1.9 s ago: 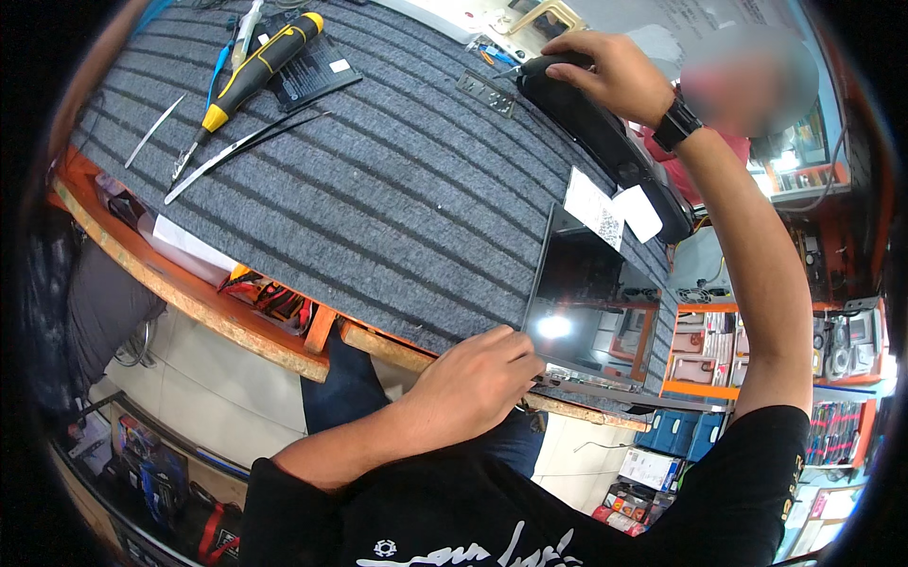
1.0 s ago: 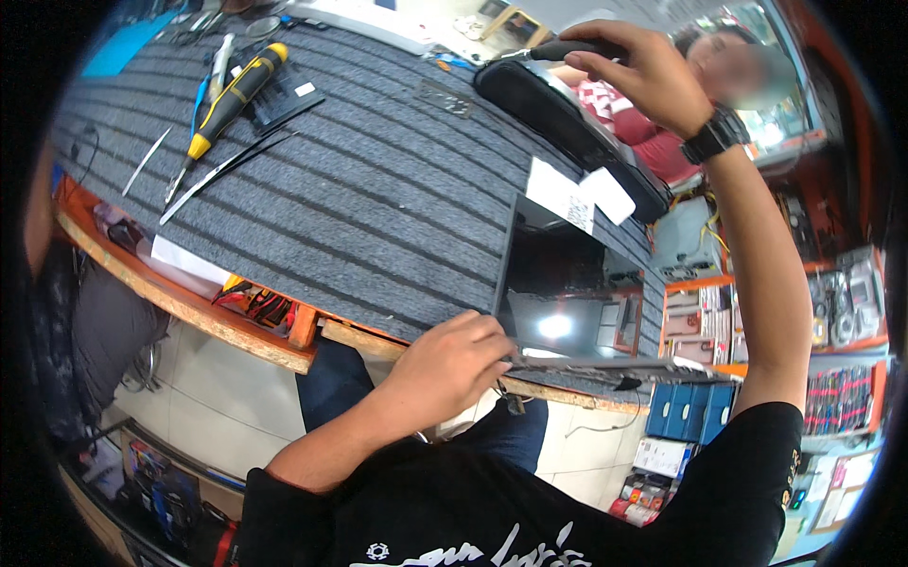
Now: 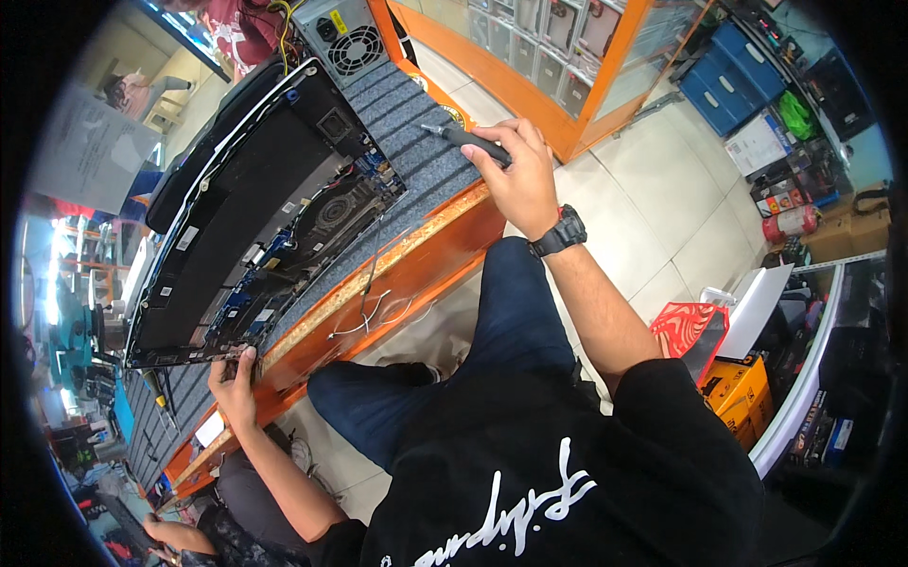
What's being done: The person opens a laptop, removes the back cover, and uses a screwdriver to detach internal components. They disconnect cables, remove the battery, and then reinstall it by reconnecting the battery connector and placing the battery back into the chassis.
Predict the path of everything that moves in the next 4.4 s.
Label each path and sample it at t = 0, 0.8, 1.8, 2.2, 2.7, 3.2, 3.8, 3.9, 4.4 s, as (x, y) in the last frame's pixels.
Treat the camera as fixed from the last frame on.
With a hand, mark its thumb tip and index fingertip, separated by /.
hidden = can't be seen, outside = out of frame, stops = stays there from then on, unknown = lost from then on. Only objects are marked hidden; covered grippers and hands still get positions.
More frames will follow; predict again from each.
black-handled precision screwdriver: (468, 142) (418, 122) hidden hidden hidden hidden hidden hidden hidden
open laptop with back cover removed: (253, 227) (267, 228) (279, 224) (284, 216) (284, 228) (288, 235) stops
left hand: (246, 351)/(242, 346) (253, 349)/(247, 348) (268, 339)/(259, 336) (265, 338)/(256, 338) (259, 354)/(253, 355) (259, 356)/(256, 358) (267, 346)/(257, 335) stops
right hand: (471, 151)/(480, 134) (415, 129)/(428, 108) (467, 97)/(457, 72) (463, 105)/(450, 80) (397, 123)/(404, 122) (393, 123)/(399, 118) (439, 122)/(428, 90) (448, 118)/(439, 88) (462, 122)/(455, 96)

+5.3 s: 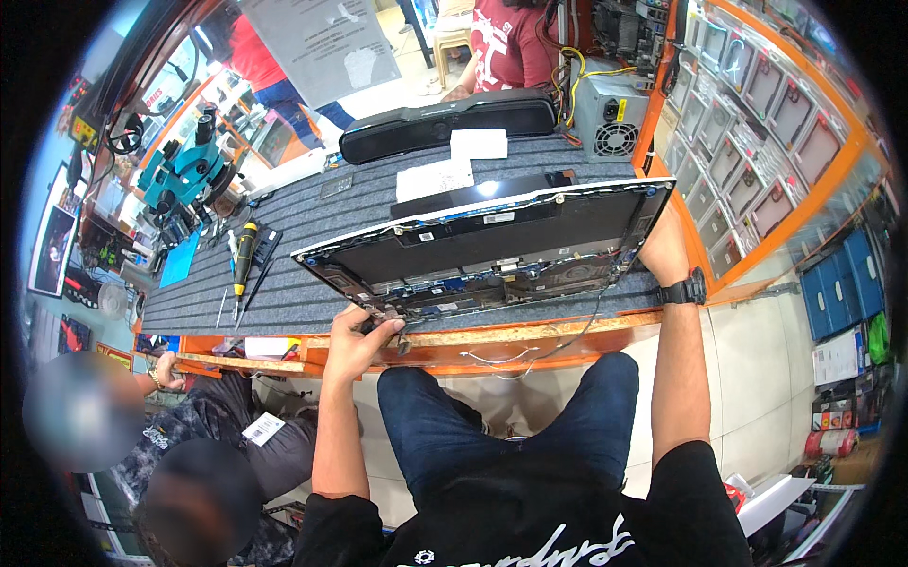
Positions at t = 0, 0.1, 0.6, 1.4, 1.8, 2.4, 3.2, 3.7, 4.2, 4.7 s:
black-handled precision screwdriver: hidden hidden (658, 252) (528, 384) (468, 374) (439, 383) (589, 389) (684, 266) (645, 259) (633, 268)
open laptop with back cover removed: (490, 252) (492, 249) (489, 234) (496, 262) hidden hidden (458, 300) (465, 210) (459, 218) (439, 192)
left hand: (400, 323)/(393, 320) (399, 321)/(394, 314) (391, 317)/(387, 310) (410, 318)/(396, 312) (409, 310)/(411, 298) (413, 313)/(413, 305) (416, 310)/(409, 298) (388, 305)/(382, 303) (376, 310)/(373, 300) (364, 306)/(361, 296)
right hand: (630, 213)/(635, 198) (645, 206)/(651, 191) (651, 260)/(662, 245) (524, 411)/(537, 375) (469, 389)/(474, 368) (440, 390)/(445, 372) (571, 413)/(600, 386) (677, 282)/(687, 263) (640, 266)/(649, 245) (625, 278)/(625, 263)

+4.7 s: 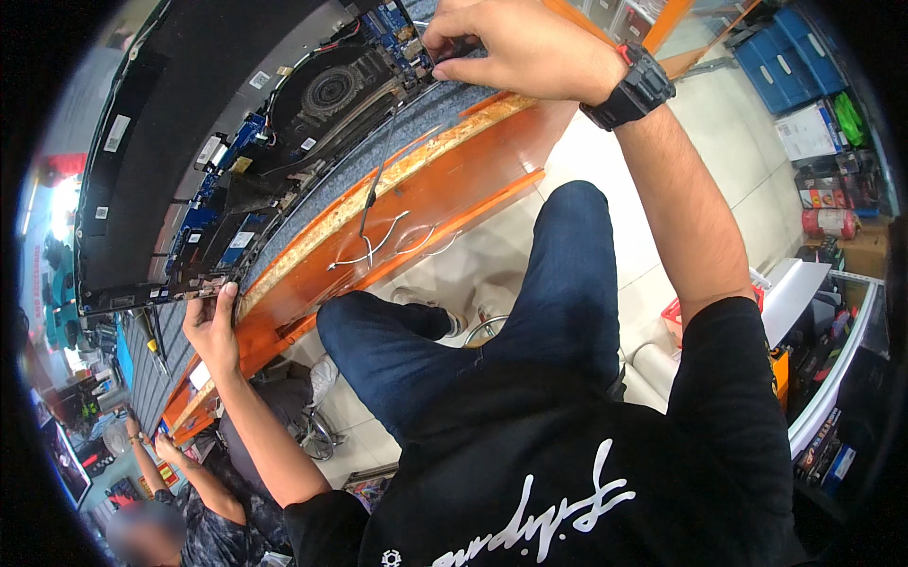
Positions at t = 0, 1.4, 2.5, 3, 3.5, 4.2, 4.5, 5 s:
black-handled precision screwdriver: (454, 51) (477, 50) (467, 51) (475, 37) (556, 113) (496, 154) (492, 147) (489, 146)
open laptop with back cover removed: (227, 128) (239, 131) (229, 113) (224, 116) (224, 131) (215, 140) (219, 135) (210, 142)
left hand: (226, 287)/(219, 279) (135, 333)/(147, 270) (118, 127)/(133, 121) (116, 125)/(130, 122) (120, 117)/(141, 114) (115, 116)/(140, 90) (123, 113)/(148, 96) (115, 115)/(141, 84)
right hand: (449, 69)/(440, 51) (454, 73)/(451, 55) (450, 75)/(442, 58) (483, 53)/(492, 24) (560, 134)/(568, 103) (501, 177)/(507, 139) (496, 167)/(504, 130) (491, 168)/(503, 133)

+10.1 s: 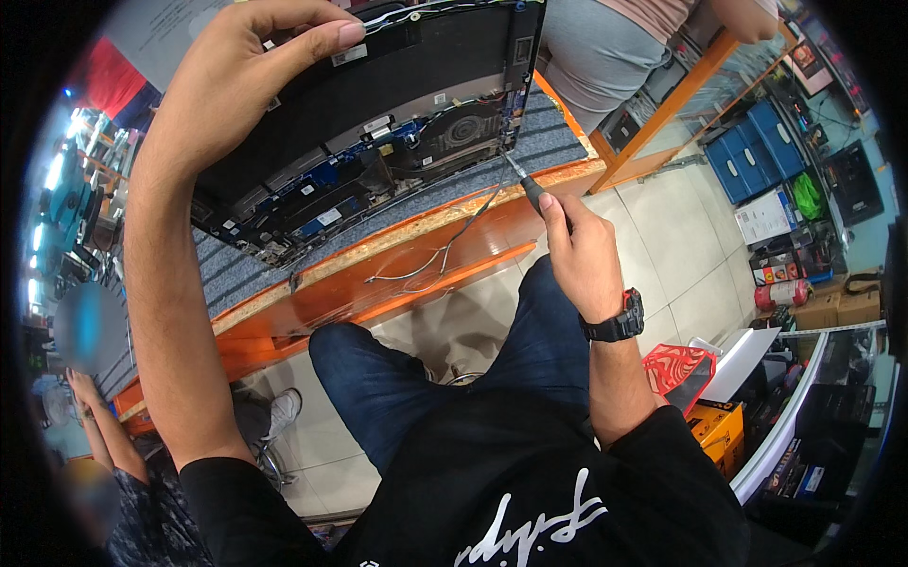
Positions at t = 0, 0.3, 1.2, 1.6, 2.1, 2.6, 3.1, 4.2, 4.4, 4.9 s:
black-handled precision screwdriver: (536, 193) (536, 192) (539, 187) (532, 190) (540, 189) (640, 184) (650, 169) (602, 116) stops
open laptop with back cover removed: (376, 123) (378, 126) (365, 136) (374, 127) (373, 133) (371, 139) (360, 133) stops
left hand: (340, 41)/(343, 38) (345, 41)/(347, 37) (365, 38)/(366, 36) (355, 41)/(346, 39) (353, 39)/(347, 35) (368, 34)/(355, 34) outside (202, 148)/(195, 149) stops
right hand: (538, 207)/(553, 206) (545, 205)/(555, 204) (550, 198)/(554, 200) (544, 200)/(552, 204) (550, 202)/(555, 193) (645, 201)/(639, 176) (656, 176)/(647, 158) (611, 91)/(604, 91) stops

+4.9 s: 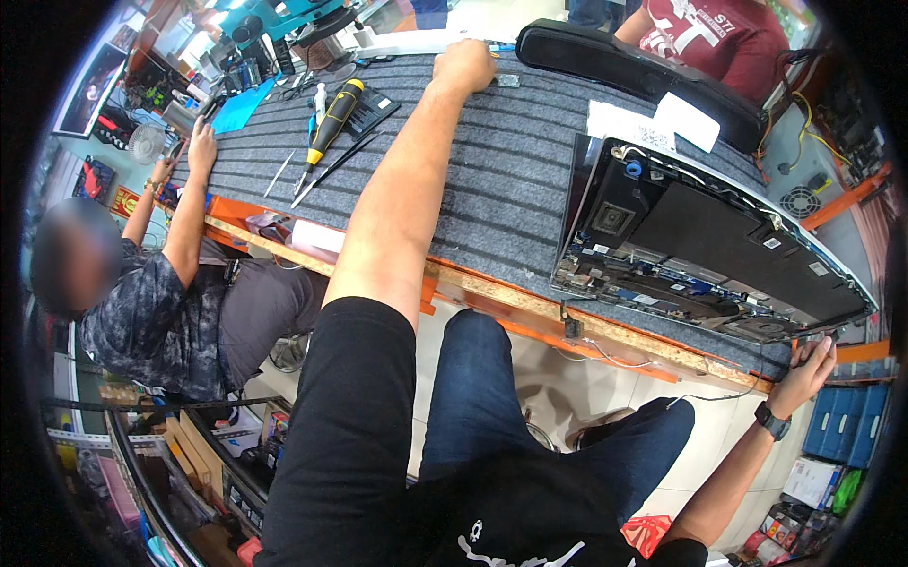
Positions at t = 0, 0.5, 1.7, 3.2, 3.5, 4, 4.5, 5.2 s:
black-handled precision screwdriver: (809, 349) (819, 335) (580, 510) (617, 386) (609, 371) (608, 367) (599, 366) (592, 366)
left hand: (492, 61)/(484, 59) (383, 143)/(378, 130) (474, 477)/(457, 450) (574, 280)/(563, 252) (577, 282)/(561, 257) (579, 282)/(563, 260) stops
right hand: (827, 342)/(822, 333) (827, 340)/(825, 327) (573, 519)/(593, 512) (607, 409)/(633, 389) (602, 392)/(625, 373) (600, 387)/(623, 369) (591, 383)/(615, 368) (584, 383)/(607, 368)

